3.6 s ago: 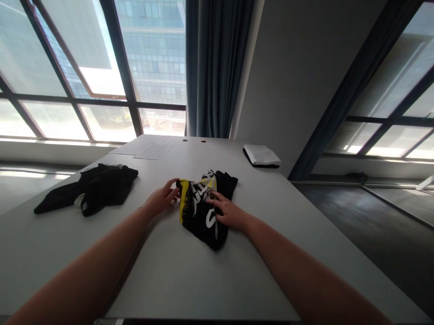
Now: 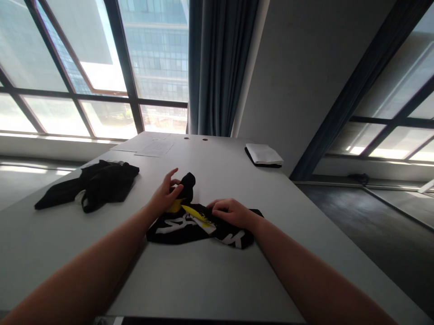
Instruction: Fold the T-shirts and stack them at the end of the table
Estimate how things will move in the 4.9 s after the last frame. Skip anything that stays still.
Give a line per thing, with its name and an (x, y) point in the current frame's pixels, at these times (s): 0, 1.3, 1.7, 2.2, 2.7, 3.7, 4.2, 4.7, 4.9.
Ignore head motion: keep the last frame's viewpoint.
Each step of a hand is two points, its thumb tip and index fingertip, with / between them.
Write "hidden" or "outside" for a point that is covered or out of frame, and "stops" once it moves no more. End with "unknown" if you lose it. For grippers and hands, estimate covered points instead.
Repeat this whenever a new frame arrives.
black printed T-shirt: (199, 221) (208, 210) (208, 208) (208, 220) (209, 215) (200, 218) (201, 218) (204, 228) (200, 238)
left hand: (183, 188)/(178, 170) (169, 179)/(165, 175) (166, 180)/(164, 174) (181, 201)/(183, 197) (162, 177)/(162, 177) (194, 201)/(193, 209) (193, 203)/(192, 206) (194, 197)/(191, 203) (195, 216)/(194, 206)
right hand: (212, 213)/(213, 216) (246, 180)/(248, 180) (251, 178)/(250, 177) (235, 198)/(230, 190) (241, 199)/(239, 193) (208, 214)/(202, 214) (216, 208)/(219, 215) (212, 232)/(210, 234) (208, 249)/(199, 244)

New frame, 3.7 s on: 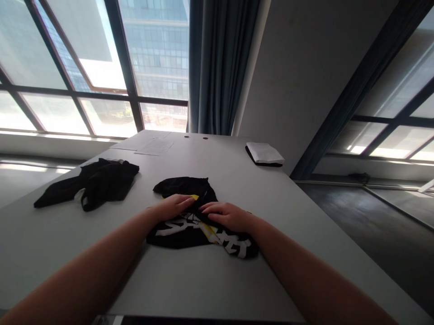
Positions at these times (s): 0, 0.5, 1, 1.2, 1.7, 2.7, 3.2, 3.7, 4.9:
black printed T-shirt: (201, 217) (202, 217) (205, 227) (201, 237) (203, 240) (196, 217) (197, 222) (193, 233) (197, 224)
left hand: (195, 200)/(194, 208) (193, 202)/(193, 205) (194, 196)/(192, 202) (196, 215)/(194, 204) (186, 221)/(199, 210) (160, 180)/(162, 176) (192, 209)/(190, 191) (196, 210)/(195, 216) (187, 205)/(191, 197)
right hand: (209, 213)/(203, 213) (216, 207)/(220, 214) (213, 231)/(210, 233) (209, 249)/(200, 244) (223, 214)/(204, 198) (234, 183)/(235, 185) (220, 207)/(215, 183) (218, 210)/(214, 204) (231, 192)/(229, 188)

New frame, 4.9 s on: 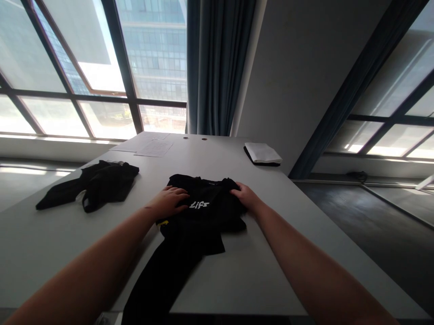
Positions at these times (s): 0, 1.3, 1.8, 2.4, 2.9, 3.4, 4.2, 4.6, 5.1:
left hand: (187, 205)/(191, 197) (158, 189)/(156, 186) (150, 188)/(148, 184) (151, 181)/(148, 178) (170, 194)/(171, 186) stops
right hand: (229, 191)/(228, 188) (241, 192)/(246, 187) (252, 181)/(256, 180) (248, 186)/(243, 177) (258, 183)/(262, 179) (241, 188)/(241, 185) (241, 202)/(231, 197) (264, 187)/(263, 181) (250, 193)/(249, 188)

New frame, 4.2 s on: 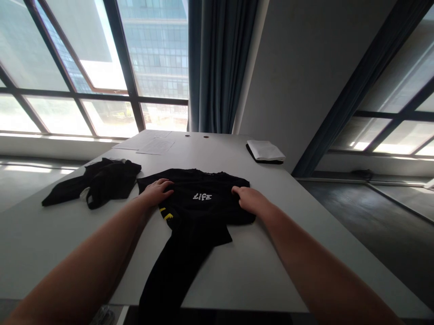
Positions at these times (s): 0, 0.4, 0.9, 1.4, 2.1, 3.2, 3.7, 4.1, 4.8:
black printed T-shirt: (199, 218) (199, 218) (200, 217) (201, 216) (200, 217) (200, 218) (200, 221) (200, 219) (203, 201)
left hand: (172, 191)/(173, 184) (172, 191)/(173, 184) (173, 189)/(172, 183) (174, 189)/(172, 182) (178, 191)/(178, 184) (186, 200)/(190, 196) (195, 226)/(201, 219) (191, 215)/(195, 211) (184, 200)/(182, 191)
right hand: (244, 200)/(233, 195) (267, 185)/(266, 178) (252, 191)/(251, 185) (239, 192)/(240, 186) (238, 192)/(239, 185) (225, 202)/(225, 204) (220, 215)/(209, 206) (236, 230)/(214, 211) (233, 195)/(224, 193)

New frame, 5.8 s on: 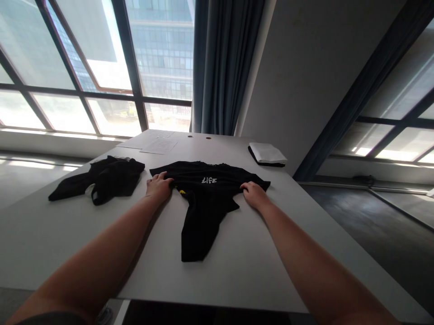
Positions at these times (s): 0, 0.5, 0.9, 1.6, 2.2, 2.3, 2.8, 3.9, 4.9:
black printed T-shirt: (207, 196) (208, 195) (208, 199) (210, 219) (210, 224) (211, 224) (211, 226) (210, 223) (211, 220)
left hand: (171, 186)/(174, 180) (189, 215)/(204, 213) (182, 199)/(185, 199) (181, 182)/(184, 195) (184, 194)/(186, 194) (185, 193)/(186, 195) (184, 203)/(184, 202) unknown
right hand: (245, 191)/(239, 189) (233, 210)/(229, 204) (245, 209)/(243, 212) (242, 200)/(237, 206) (232, 197)/(230, 198) (231, 197)/(230, 199) (233, 201)/(231, 203) (220, 172)/(224, 167) (219, 167)/(224, 163)

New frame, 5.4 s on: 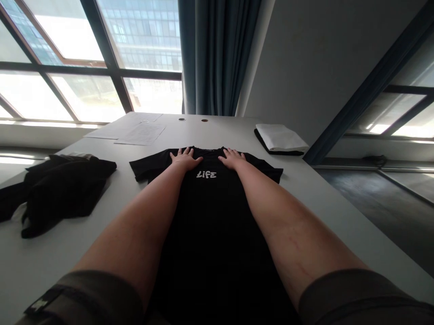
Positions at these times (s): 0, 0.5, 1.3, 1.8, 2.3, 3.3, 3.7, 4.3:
black printed T-shirt: (209, 226) (209, 223) (211, 227) (212, 225) (214, 235) (215, 253) (217, 259) (214, 259)
left hand: (203, 157)/(194, 149) (200, 159)/(190, 151) (147, 172)/(138, 165) (144, 178)/(136, 169) (154, 272)/(152, 229) outside outside outside
right hand: (218, 156)/(224, 149) (217, 155)/(224, 148) (227, 158)/(227, 153) (270, 179)/(273, 171) (266, 217)/(263, 209) (277, 231)/(267, 226) (257, 244)/(257, 242) (255, 248)/(255, 246)

